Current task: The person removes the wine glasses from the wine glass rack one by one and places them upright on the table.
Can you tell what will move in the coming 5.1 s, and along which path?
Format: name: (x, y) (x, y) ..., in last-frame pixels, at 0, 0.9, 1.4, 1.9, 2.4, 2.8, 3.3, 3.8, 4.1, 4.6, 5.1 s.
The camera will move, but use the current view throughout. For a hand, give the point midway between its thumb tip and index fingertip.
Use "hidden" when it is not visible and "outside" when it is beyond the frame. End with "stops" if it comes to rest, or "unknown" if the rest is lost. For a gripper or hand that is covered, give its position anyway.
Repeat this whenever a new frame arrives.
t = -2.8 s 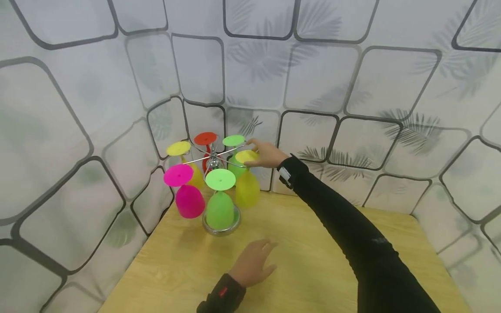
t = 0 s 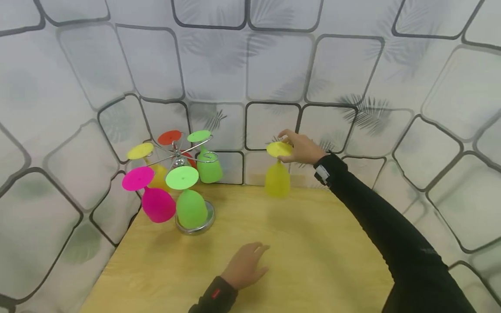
yellow plastic wine glass: (278, 171) (307, 212) (288, 208) (272, 213) (272, 221) (276, 227) (275, 197) (253, 196) stops
left hand: (268, 256) (272, 251) (270, 231) unknown
right hand: (278, 148) (329, 181) (312, 205) (294, 216) (282, 213) (276, 220) (276, 189) (253, 186) (255, 187) (278, 217) (290, 232)

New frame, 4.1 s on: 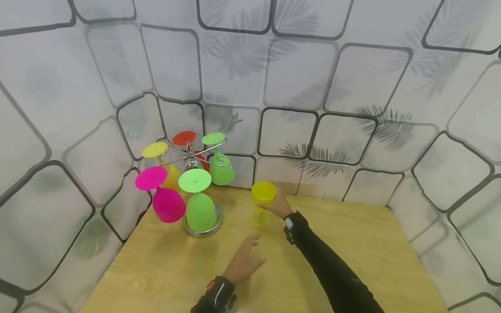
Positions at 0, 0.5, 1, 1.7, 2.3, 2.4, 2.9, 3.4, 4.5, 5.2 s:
pink plastic wine glass: (164, 197) (164, 197) (164, 197) (164, 194) (163, 185) (161, 184) (157, 178) (171, 175) (181, 178) (165, 196)
left hand: (263, 246) (247, 237) (187, 170) (161, 169) (158, 157) (154, 157) (150, 151) (168, 148) (189, 152) (167, 171)
right hand: (265, 193) (289, 226) (301, 243) (283, 256) stops

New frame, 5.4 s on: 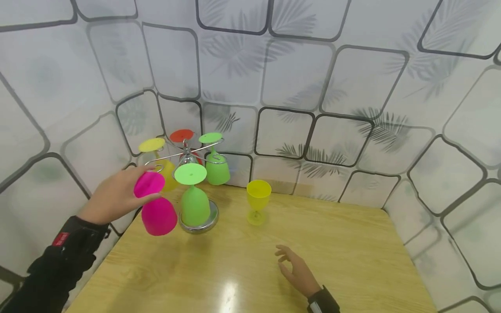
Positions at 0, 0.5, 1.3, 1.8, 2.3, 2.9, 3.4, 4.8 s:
pink plastic wine glass: (157, 205) (185, 243) (289, 233) (299, 227) (300, 229) (288, 199) (285, 203) (259, 205)
left hand: (158, 183) (190, 226) (269, 250) (275, 261) (274, 262) (260, 261) (256, 263) (261, 231)
right hand: (277, 255) (280, 255) (305, 242) (319, 225) (309, 215) (293, 189) (287, 194) (225, 146)

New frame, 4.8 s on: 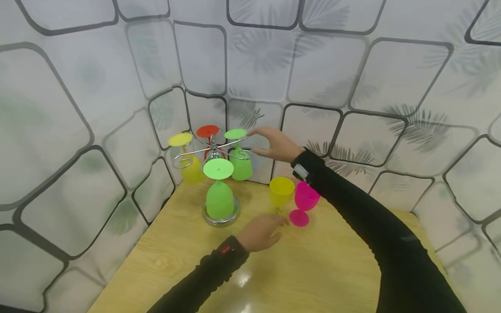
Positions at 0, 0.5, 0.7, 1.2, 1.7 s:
left hand: (285, 229) (293, 237) (292, 237) (293, 240) (296, 242)
right hand: (251, 144) (231, 131) (231, 132) (234, 128) (240, 125)

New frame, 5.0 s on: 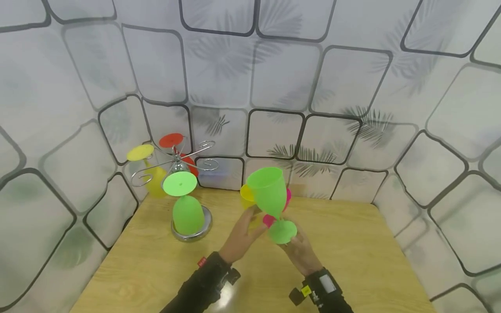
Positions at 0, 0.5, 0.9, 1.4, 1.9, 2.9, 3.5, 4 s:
green plastic wine glass: (272, 201) (261, 207) (274, 226) (285, 226) (308, 203) (302, 206) stops
left hand: (266, 213) (270, 228) (271, 240) (271, 241) (264, 243) (262, 245) (218, 215) (146, 142)
right hand: (285, 224) (271, 234) (288, 218) (292, 212) (313, 191) (309, 197) (318, 207) (305, 220)

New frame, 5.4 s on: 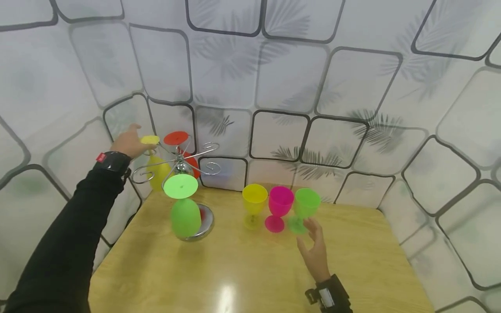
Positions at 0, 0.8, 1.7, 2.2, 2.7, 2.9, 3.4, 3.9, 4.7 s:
yellow plastic wine glass: (157, 165) (157, 174) (152, 217) (232, 242) (291, 232) (303, 222) (310, 234) (345, 217) (333, 213)
left hand: (149, 135) (153, 145) (151, 188) (239, 219) (286, 214) (284, 210) (278, 235) (273, 259) (269, 262)
right hand: (303, 227) (305, 228) (303, 228) (306, 231) (315, 243) (314, 241) (321, 230) (346, 214) (336, 207)

